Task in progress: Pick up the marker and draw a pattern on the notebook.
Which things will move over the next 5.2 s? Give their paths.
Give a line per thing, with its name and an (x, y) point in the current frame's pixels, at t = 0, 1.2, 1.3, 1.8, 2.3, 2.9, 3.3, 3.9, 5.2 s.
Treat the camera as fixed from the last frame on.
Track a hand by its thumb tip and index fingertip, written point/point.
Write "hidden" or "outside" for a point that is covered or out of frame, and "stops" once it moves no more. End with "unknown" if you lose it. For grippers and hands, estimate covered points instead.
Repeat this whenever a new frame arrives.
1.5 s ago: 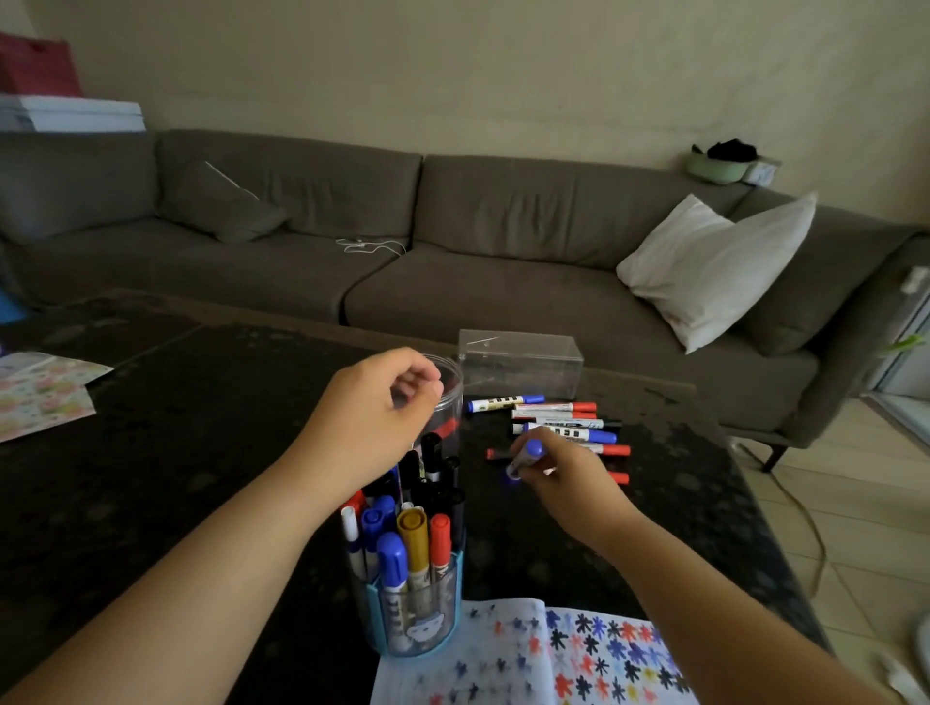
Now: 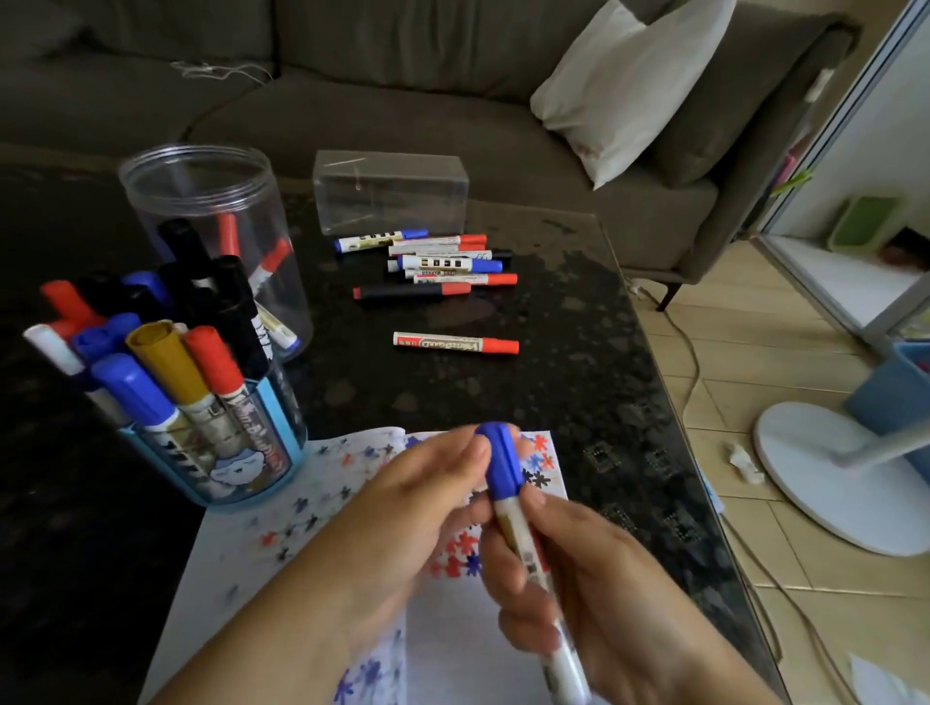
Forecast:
white marker with blue cap: (529, 555) (616, 560) (626, 512) (615, 564) (614, 570) (612, 571) (619, 563) (618, 507) (396, 426)
left hand: (511, 443)/(530, 443) (455, 469)/(453, 480) (462, 494)/(458, 492) (469, 540)/(463, 513) (470, 539)/(466, 514) (470, 536)/(466, 512) (466, 532)/(464, 504) (439, 470)/(460, 472) (369, 419)/(317, 465)
right hand: (511, 480)/(464, 522) (575, 529)/(534, 520) (571, 549)/(547, 518) (510, 545)/(537, 563) (520, 553)/(556, 582) (513, 550)/(551, 579) (527, 542)/(560, 572) (558, 488)/(558, 510) (341, 453)/(329, 397)

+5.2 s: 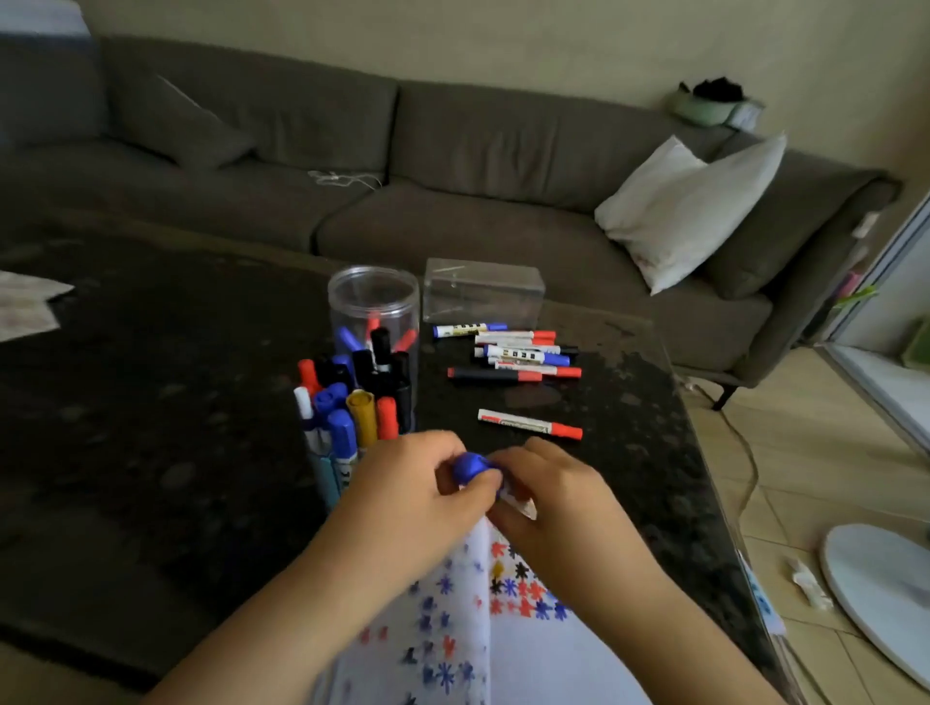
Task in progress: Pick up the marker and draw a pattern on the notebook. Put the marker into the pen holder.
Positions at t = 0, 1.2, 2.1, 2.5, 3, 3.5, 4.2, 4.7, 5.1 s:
white marker with blue cap: (494, 483) (349, 340) (349, 340) (349, 340) hidden hidden hidden hidden hidden
white marker with red cap: (530, 423) (516, 419) (612, 472) (589, 635) (579, 582) (696, 592) (678, 629) stops
left hand: (500, 472)/(466, 497) (479, 333)/(481, 327) (537, 456)/(544, 453) (573, 530)/(605, 551) (531, 486)/(545, 502) (561, 561)/(557, 553) (559, 594)/(560, 578) stops
right hand: (470, 494)/(462, 455) (538, 392)/(541, 383) (595, 438)/(582, 442) (578, 566)/(560, 607) (572, 577)/(567, 616) (639, 600)/(620, 570) (602, 592)/(625, 622) (602, 598)/(627, 628) (592, 597)/(630, 633)

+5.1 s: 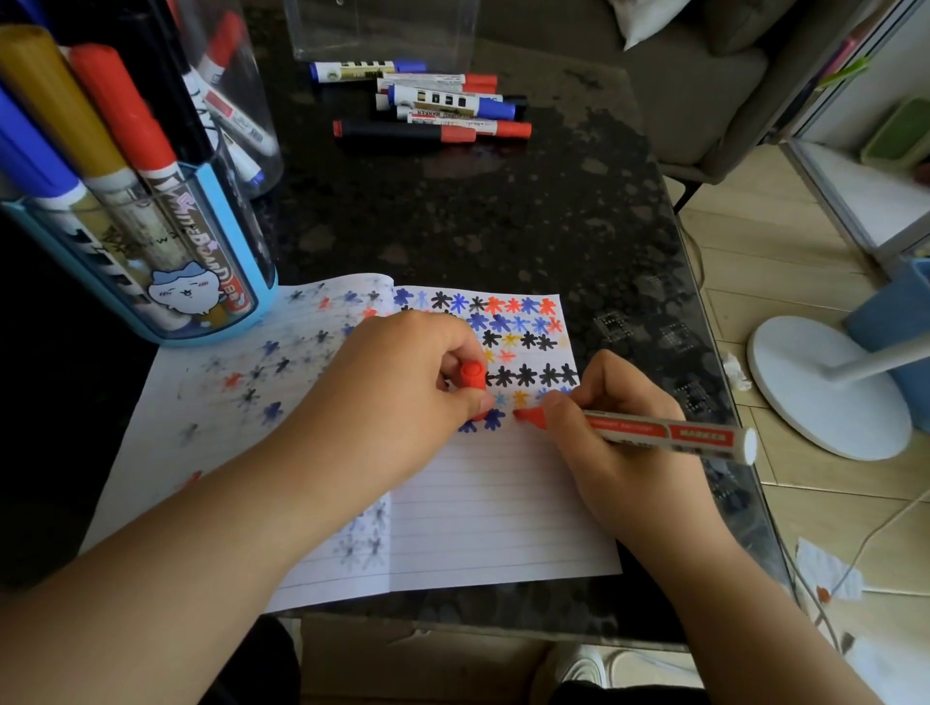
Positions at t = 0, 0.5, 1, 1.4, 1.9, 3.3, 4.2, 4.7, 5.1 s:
white marker with red cap: (642, 430) (653, 426) (713, 381) (658, 347) (509, 302) hidden (160, 30) hidden hidden
black marker with red cap: (404, 131) (404, 131) (404, 131) (404, 131) (404, 131) (404, 131) (401, 126) (551, 90) (588, 419)
left hand: (495, 397)/(492, 378) (495, 396)/(492, 376) (488, 315)/(498, 325) (519, 353)/(541, 378) (456, 259)/(456, 287) outside (435, 155)/(431, 133) (461, 178)/(465, 150) (511, 243)/(546, 285)
right hand: (539, 399)/(589, 435) (561, 395)/(593, 427) (658, 335)/(665, 374) (592, 303)/(627, 368) (587, 277)/(547, 335) outside (439, 149)/(437, 119) (505, 163)/(516, 151) (553, 319)/(478, 357)

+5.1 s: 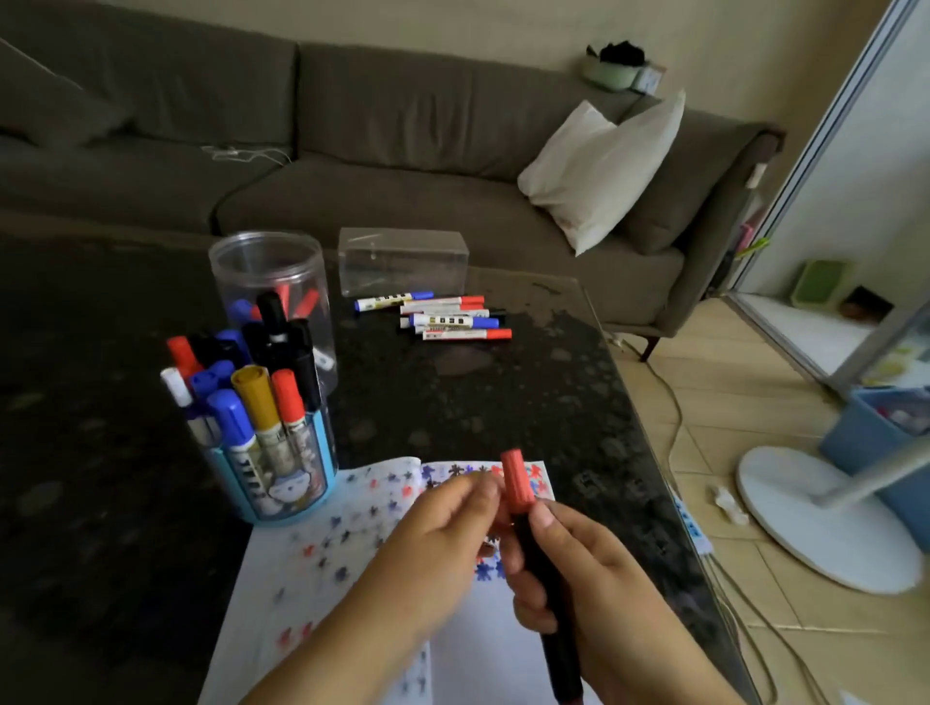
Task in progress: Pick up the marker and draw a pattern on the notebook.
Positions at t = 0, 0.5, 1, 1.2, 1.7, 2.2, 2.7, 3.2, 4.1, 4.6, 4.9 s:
black marker with red cap: (542, 570) (548, 588) (562, 586) (578, 614) (642, 577) (633, 568) (641, 568) (637, 568) (666, 534) (627, 516) (569, 515)
left hand: (500, 461)/(524, 478) (519, 482)/(556, 511) (491, 455)/(507, 468) (488, 463)/(494, 493) (512, 538)/(502, 530) (512, 555)/(508, 549) (510, 558)/(507, 556) (512, 557)/(509, 550) (504, 510)/(516, 494) (527, 549)/(539, 587) (503, 530)/(509, 553)
right hand: (527, 508)/(487, 532) (532, 503)/(495, 552) (528, 547)/(519, 595) (549, 560)/(539, 522) (596, 536)/(563, 558) (554, 542)/(581, 569) (560, 542)/(590, 574) (558, 550)/(590, 579) (603, 502)/(609, 531) (567, 496)/(595, 537) (532, 483)/(540, 531)

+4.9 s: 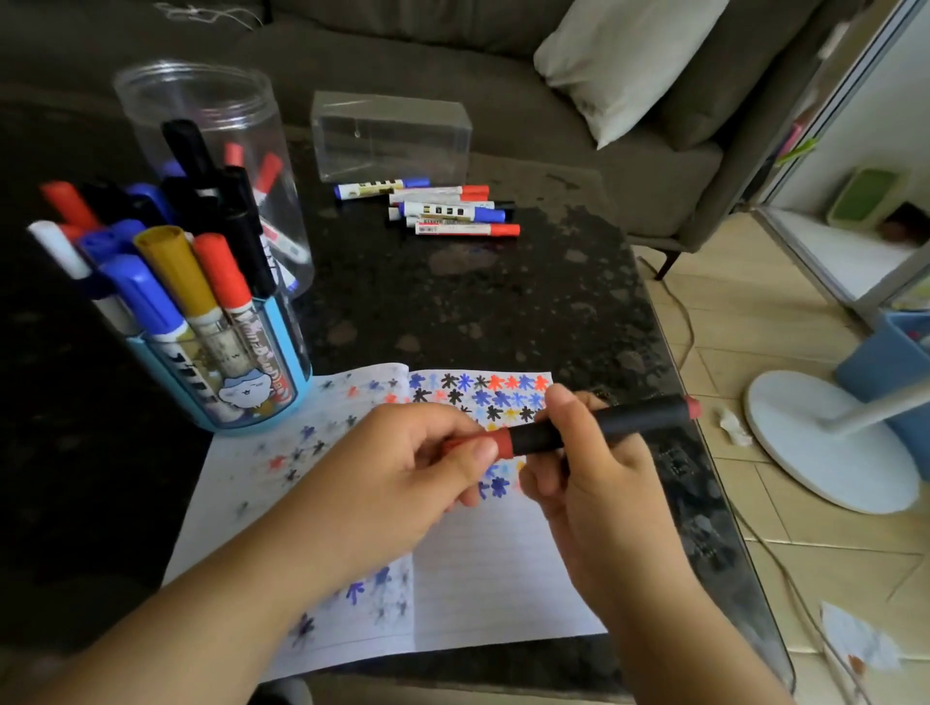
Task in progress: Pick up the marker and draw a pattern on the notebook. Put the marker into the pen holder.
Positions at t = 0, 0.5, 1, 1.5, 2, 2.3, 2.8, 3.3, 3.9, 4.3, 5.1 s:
black marker with red cap: (581, 427) (430, 369) (286, 50) (269, 149) (257, 222) stops
white and gold marker with blue cap: (453, 212) (453, 212) (453, 212) (453, 212) (453, 212) (453, 212) (475, 234) (567, 390) (547, 497) (527, 449) (520, 448)
left hand: (501, 442)/(508, 468) (410, 352)/(401, 364) (35, 26)/outside outside (480, 220)/(476, 197) (470, 243)/(465, 213) (459, 249)/(459, 227) (447, 348)/(466, 341) (516, 399)/(556, 409) (521, 411)/(533, 418) (525, 403)/(563, 438)
right hand: (541, 387)/(547, 443) (390, 395)/(372, 343) outside (381, 101)/(380, 112) (524, 241)/(525, 224) (489, 215)/(492, 179) (490, 243)/(490, 222) (548, 351)/(530, 352) (521, 421)/(493, 463) (514, 451)/(508, 481) (498, 453)/(513, 501)

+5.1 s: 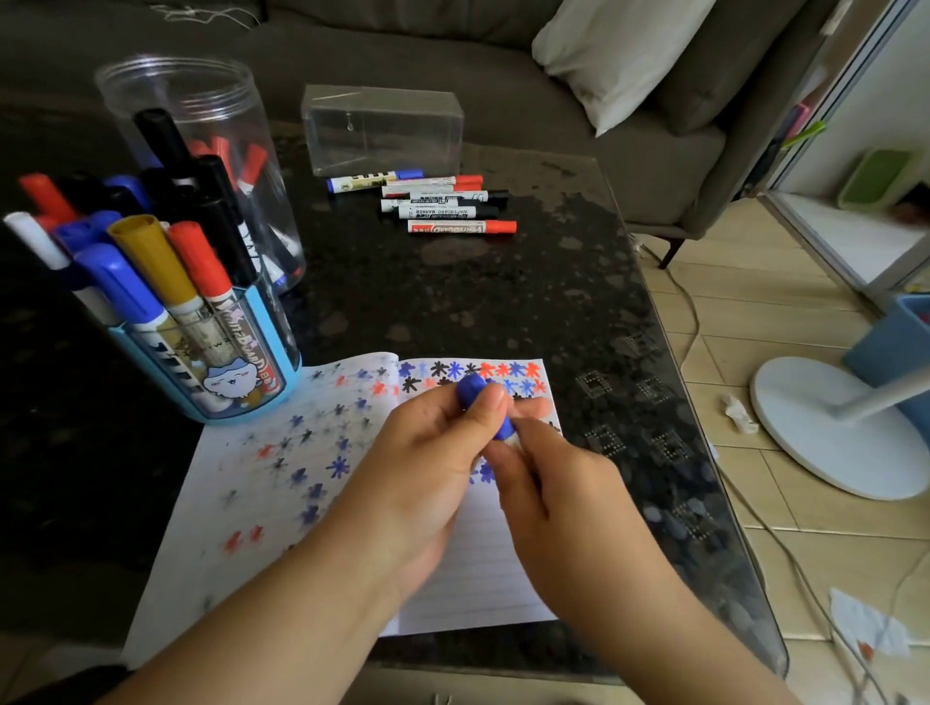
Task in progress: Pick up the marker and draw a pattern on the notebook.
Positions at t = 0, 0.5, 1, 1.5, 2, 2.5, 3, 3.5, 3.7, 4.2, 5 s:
white and gold marker with blue cap: (503, 432) (523, 489) (536, 456) (674, 431) (665, 466) (656, 473) (662, 475) (657, 475) (672, 468) (690, 419) (598, 402)
left hand: (506, 386)/(543, 419) (498, 387)/(545, 402) (443, 357)/(481, 384) (511, 443)/(508, 427) (517, 465)/(516, 442) (520, 469)/(513, 452) (521, 471)/(514, 453) (522, 468)/(518, 447) (521, 474)/(518, 457) (479, 385)/(492, 375) (470, 420)/(488, 391)
right hand: (481, 437)/(496, 485) (497, 427)/(496, 486) (515, 442)/(528, 491) (609, 459)/(586, 422) (572, 438)/(585, 463) (561, 447)/(599, 475) (573, 452)/(607, 483) (565, 449)/(602, 480) (596, 437)/(628, 473) (639, 392)/(636, 422) (565, 369)/(590, 417)

